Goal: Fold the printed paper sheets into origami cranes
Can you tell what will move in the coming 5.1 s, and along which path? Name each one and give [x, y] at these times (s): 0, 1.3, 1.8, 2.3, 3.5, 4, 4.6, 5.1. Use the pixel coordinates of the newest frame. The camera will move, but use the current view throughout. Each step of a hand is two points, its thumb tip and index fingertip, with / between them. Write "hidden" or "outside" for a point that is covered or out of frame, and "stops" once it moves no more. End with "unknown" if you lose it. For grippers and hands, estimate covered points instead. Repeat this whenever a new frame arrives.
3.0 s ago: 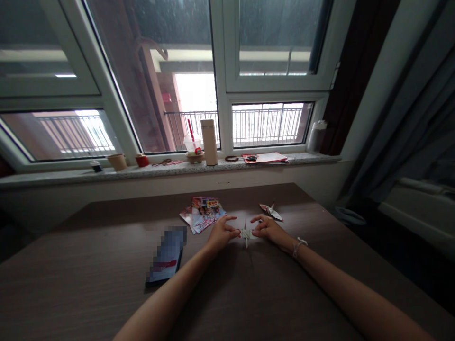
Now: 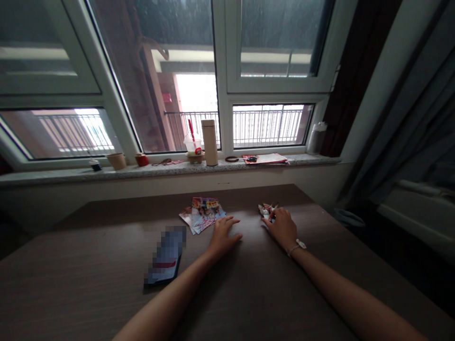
colorful printed paper sheet with white back: [208, 212] [210, 212] [214, 216] [234, 224] [247, 219] [246, 219] [243, 224] [241, 228]
colorful printed paper sheet: hidden hidden [211, 217] [228, 221] [222, 225] [213, 220] [209, 219] [205, 218]
left hand: [239, 236]/[239, 222] [221, 224]/[219, 218] [221, 219]/[221, 220] [241, 232]/[240, 235] [234, 232]/[227, 218] [219, 226]/[215, 216] [214, 223]/[211, 214] [216, 221]/[214, 213]
right hand: [265, 217]/[269, 218] [251, 233]/[247, 233] [251, 232]/[247, 233] [251, 235]/[244, 225] [259, 237]/[251, 232] [258, 238]/[256, 238] [253, 241]/[247, 237] [250, 241]/[241, 237]

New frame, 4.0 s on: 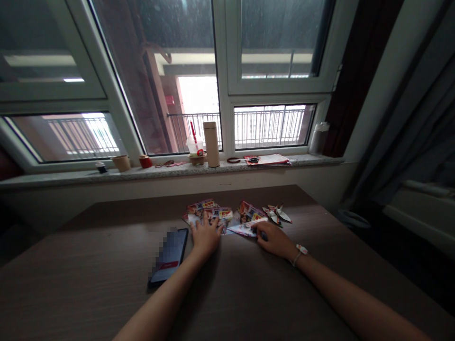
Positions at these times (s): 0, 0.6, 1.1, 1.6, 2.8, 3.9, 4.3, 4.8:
colorful printed paper sheet with white back: [248, 220] [244, 224] [242, 228] [243, 232] [246, 230] [245, 234] stops
colorful printed paper sheet: [215, 221] [211, 220] [207, 218] [203, 218] stops
left hand: [221, 227]/[217, 217] [217, 223]/[213, 214] [218, 221]/[216, 214] [232, 226]/[236, 219] [234, 232]/[238, 223] [236, 238]/[240, 232] [234, 239]/[240, 234] [238, 239]/[242, 232]
right hand: [260, 238]/[258, 239] [255, 242]/[249, 238] [252, 242]/[243, 238] [256, 247]/[243, 238] [259, 230]/[254, 218] [254, 237]/[250, 231] [253, 240]/[249, 233] [252, 240]/[248, 230]

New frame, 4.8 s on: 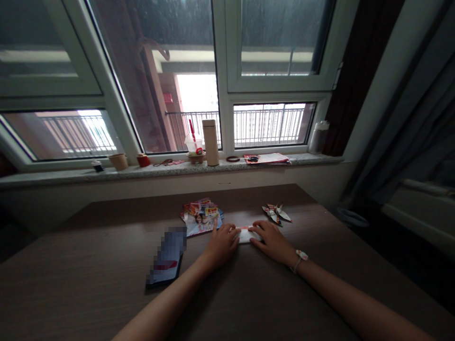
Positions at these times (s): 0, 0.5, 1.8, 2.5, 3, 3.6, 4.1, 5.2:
right hand: [252, 240]/[248, 230] [252, 239]/[247, 229] [254, 236]/[246, 229] [254, 236]/[246, 229] [254, 236]/[246, 229] [254, 237]/[246, 229] [254, 236]/[246, 229] [258, 252]/[251, 228]

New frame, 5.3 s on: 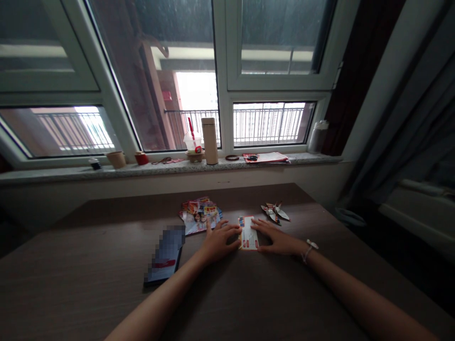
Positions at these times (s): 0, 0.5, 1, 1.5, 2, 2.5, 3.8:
right hand: [257, 252]/[250, 227] [250, 252]/[247, 238] [255, 234]/[251, 232] [255, 229]/[251, 223] [254, 227]/[252, 217] [252, 231]/[253, 225] [254, 232]/[252, 225]

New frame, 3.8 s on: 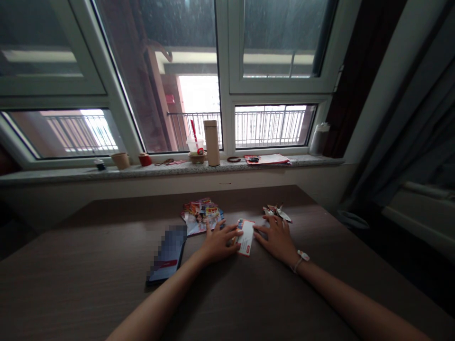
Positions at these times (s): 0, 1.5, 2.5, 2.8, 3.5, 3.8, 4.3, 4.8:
left hand: [240, 247]/[243, 234] [239, 239]/[239, 235] [236, 234]/[232, 216] [230, 234]/[229, 217] [243, 251]/[243, 234] [243, 253]/[243, 238] [239, 238]/[240, 240] [235, 232]/[236, 215]
right hand: [256, 233]/[254, 227] [251, 245]/[249, 237] [258, 229]/[254, 230] [264, 230]/[256, 218] [253, 247]/[248, 236] [252, 250]/[248, 237] [256, 239]/[253, 237] [256, 228]/[252, 218]

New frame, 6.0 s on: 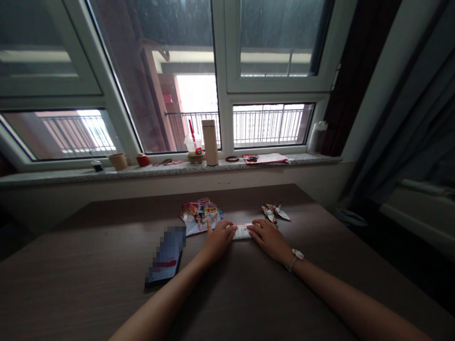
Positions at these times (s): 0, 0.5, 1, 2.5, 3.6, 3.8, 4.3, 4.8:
left hand: [234, 230]/[238, 229] [234, 230]/[238, 230] [242, 239]/[243, 239] [241, 241]/[246, 229] [241, 241]/[246, 230] [241, 241]/[246, 230] [235, 237]/[242, 227] [241, 243]/[243, 232]
right hand: [251, 232]/[247, 228] [251, 233]/[244, 230] [251, 233]/[247, 229] [252, 234]/[246, 231] [252, 244]/[252, 230] [251, 249]/[252, 230] [251, 242]/[249, 232] [252, 239]/[247, 235]

